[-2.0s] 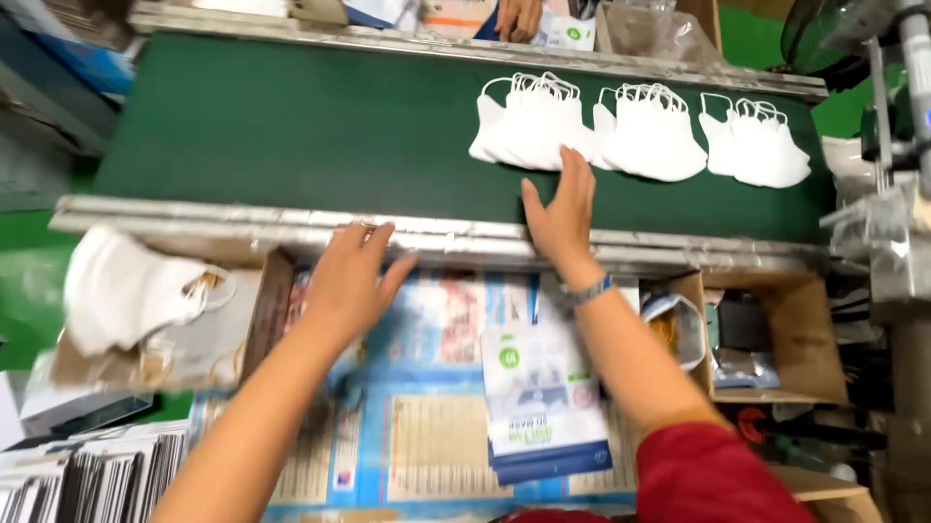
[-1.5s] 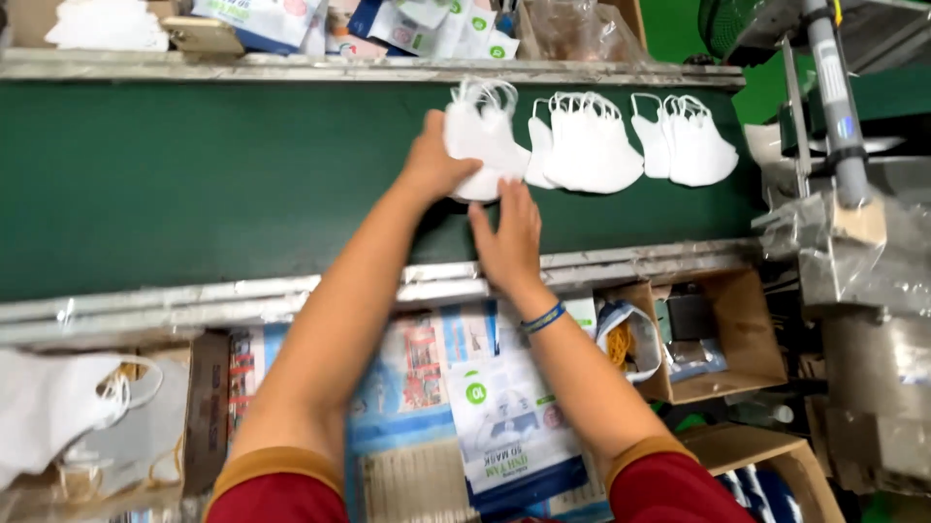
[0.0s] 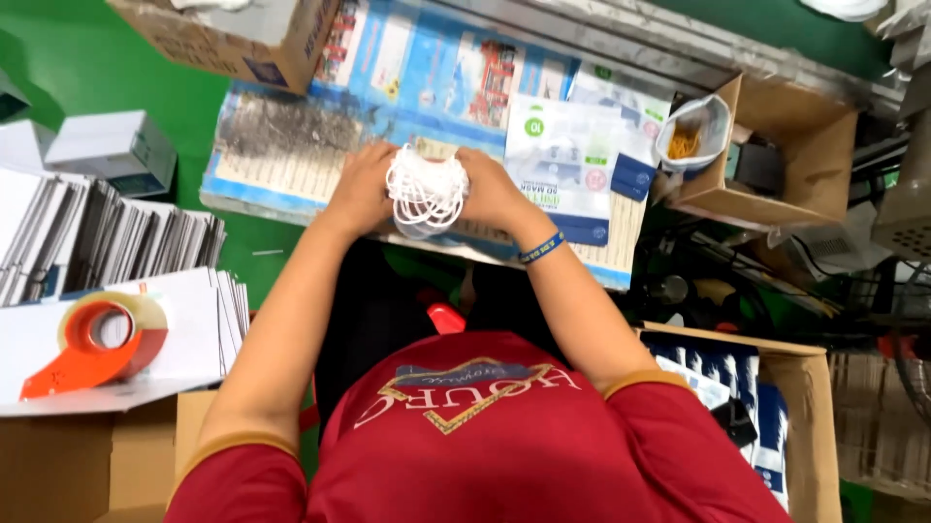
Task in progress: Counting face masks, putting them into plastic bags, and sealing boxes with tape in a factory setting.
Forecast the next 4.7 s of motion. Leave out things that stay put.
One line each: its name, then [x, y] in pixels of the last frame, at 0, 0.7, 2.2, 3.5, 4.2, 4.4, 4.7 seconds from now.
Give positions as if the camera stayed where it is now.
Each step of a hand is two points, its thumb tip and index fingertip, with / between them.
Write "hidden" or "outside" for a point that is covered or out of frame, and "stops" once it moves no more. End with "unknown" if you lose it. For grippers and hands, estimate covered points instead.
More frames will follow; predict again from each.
stack of white face masks: [426, 189] [371, 211] [459, 201] hidden hidden hidden hidden
white and blue plastic mask bag: [560, 170] [559, 171] [539, 158] [534, 277] [514, 250] [409, 124] [385, 76]
left hand: [410, 196]/[408, 161] [357, 220]/[355, 223] [471, 192]/[479, 179] [502, 254]/[489, 245] [444, 190]/[441, 188] [412, 89]/[404, 67] [425, 143]/[409, 97]
right hand: [431, 208]/[446, 171] [570, 230]/[564, 210] [482, 217]/[482, 164] [540, 247]/[541, 250] [565, 207]/[557, 207] [543, 212]/[535, 178] [585, 250]/[583, 227]

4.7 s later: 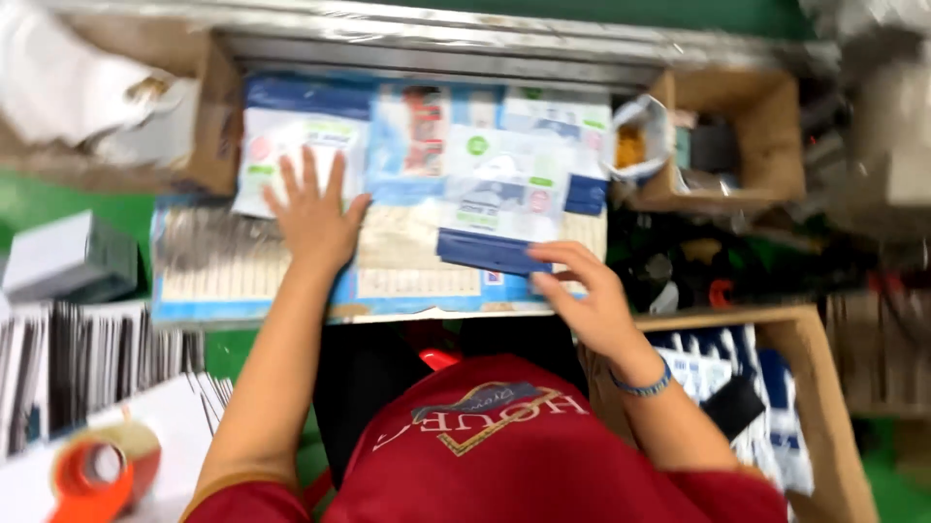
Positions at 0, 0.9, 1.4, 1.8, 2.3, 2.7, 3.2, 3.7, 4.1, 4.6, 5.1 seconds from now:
stack of white face masks: outside outside outside outside outside outside outside [360, 264] [401, 292] [441, 310] [480, 326]
white and blue plastic mask bag: [503, 199] [503, 199] [503, 199] [503, 199] [503, 199] [503, 199] [503, 199] [503, 199] [503, 199] [474, 198] [483, 194]
left hand: [364, 197]/[336, 156] [329, 250]/[300, 226] [326, 253]/[303, 236] [328, 250]/[306, 233] [330, 249]/[308, 229] outside outside [371, 265]/[342, 200] [380, 300]/[364, 240] [398, 301]/[394, 275] [476, 318]/[477, 296]
right hand: [538, 284]/[532, 260] [515, 252]/[548, 208] [512, 254]/[544, 212] [534, 216]/[567, 163] outside outside outside [403, 276]/[386, 234] [420, 284]/[417, 245] [480, 247]/[486, 242] [470, 215]/[454, 197]

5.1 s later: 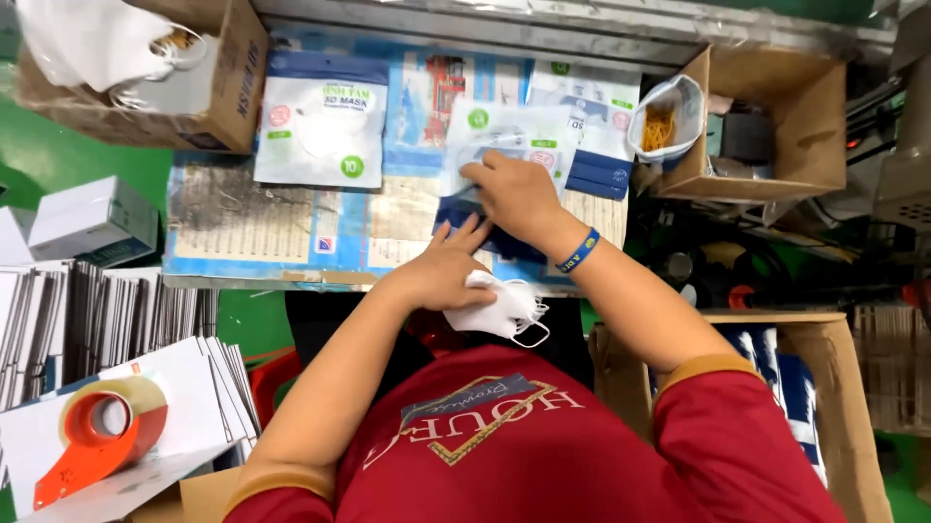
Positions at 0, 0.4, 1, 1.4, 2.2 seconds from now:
stack of white face masks: [495, 308] [446, 242] [407, 232] hidden hidden
white and blue plastic mask bag: [506, 171] [543, 165] [490, 197] [464, 323] [489, 290]
left hand: [489, 300]/[491, 278] [431, 226]/[439, 207] [440, 233]/[452, 204] [488, 346]/[492, 320] [457, 284]/[448, 277]
right hand: [491, 194]/[475, 172] [494, 195]/[477, 187] [453, 254]/[434, 211] [448, 337]/[427, 261] [507, 261]/[510, 258]

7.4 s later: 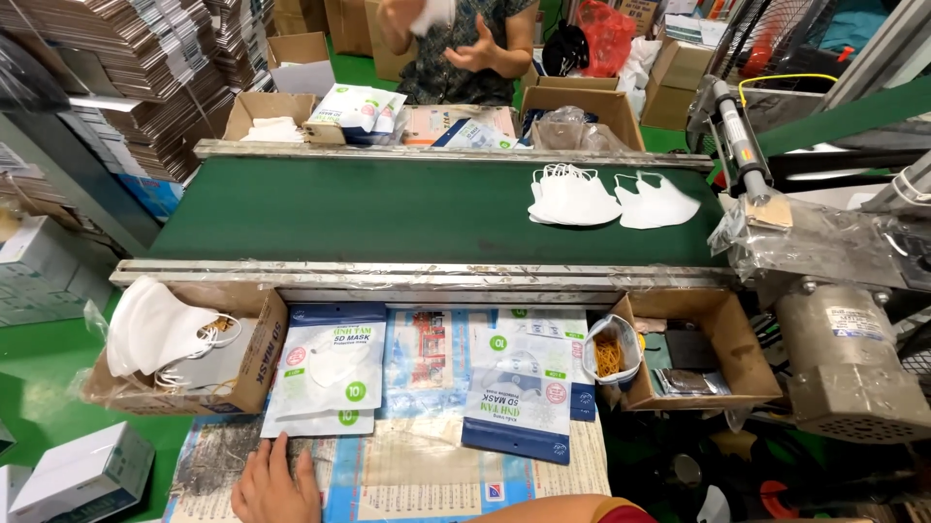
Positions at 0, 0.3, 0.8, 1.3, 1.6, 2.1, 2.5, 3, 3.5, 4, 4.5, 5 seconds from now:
stack of white face masks: [573, 199] [573, 199] [573, 199] [573, 199] [573, 199] [573, 199] [573, 199] [513, 203] [448, 220] [476, 209] [440, 350] [415, 491]
left hand: [305, 456]/[279, 440] [306, 457]/[280, 441] [305, 458]/[282, 437] [301, 463]/[279, 443] [301, 465]/[281, 446] [299, 449]/[278, 430] [306, 464]/[286, 446] [309, 462]/[291, 447] [356, 356]/[336, 328] [475, 219]/[442, 203] [441, 362]/[404, 312] [413, 517]/[387, 446]

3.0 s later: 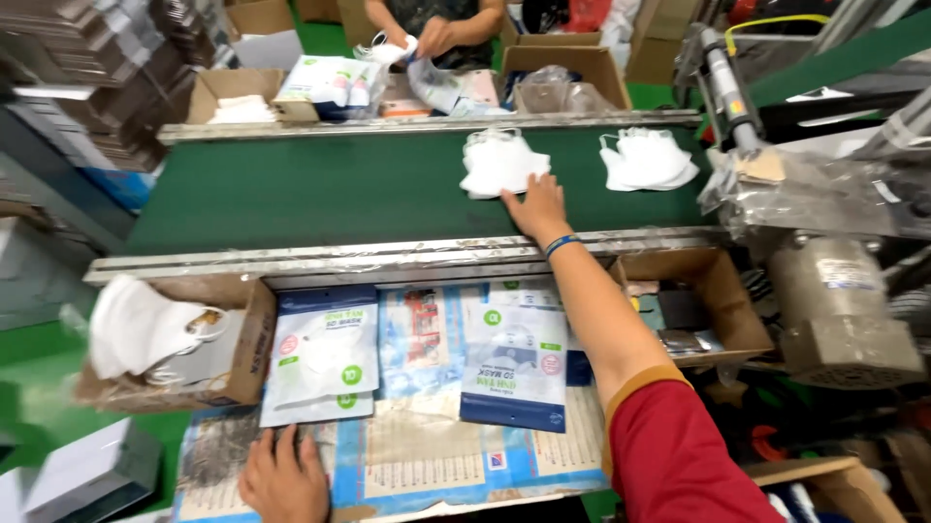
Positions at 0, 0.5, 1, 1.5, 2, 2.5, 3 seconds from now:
stack of white face masks: [502, 164] [434, 185] [463, 172] [435, 320] [418, 461] [423, 501] [472, 473]
left hand: [310, 438]/[289, 425] [348, 332]/[325, 305] [463, 183]/[427, 168] [436, 332]/[395, 284] [418, 485]/[387, 418] [419, 490]/[403, 452] [457, 511]/[454, 478]
right hand: [502, 192]/[533, 174] [456, 207]/[475, 186] [475, 202]/[484, 192] [496, 323]/[469, 308] [443, 462]/[434, 418] [432, 479]/[437, 447] [473, 510]/[455, 482]

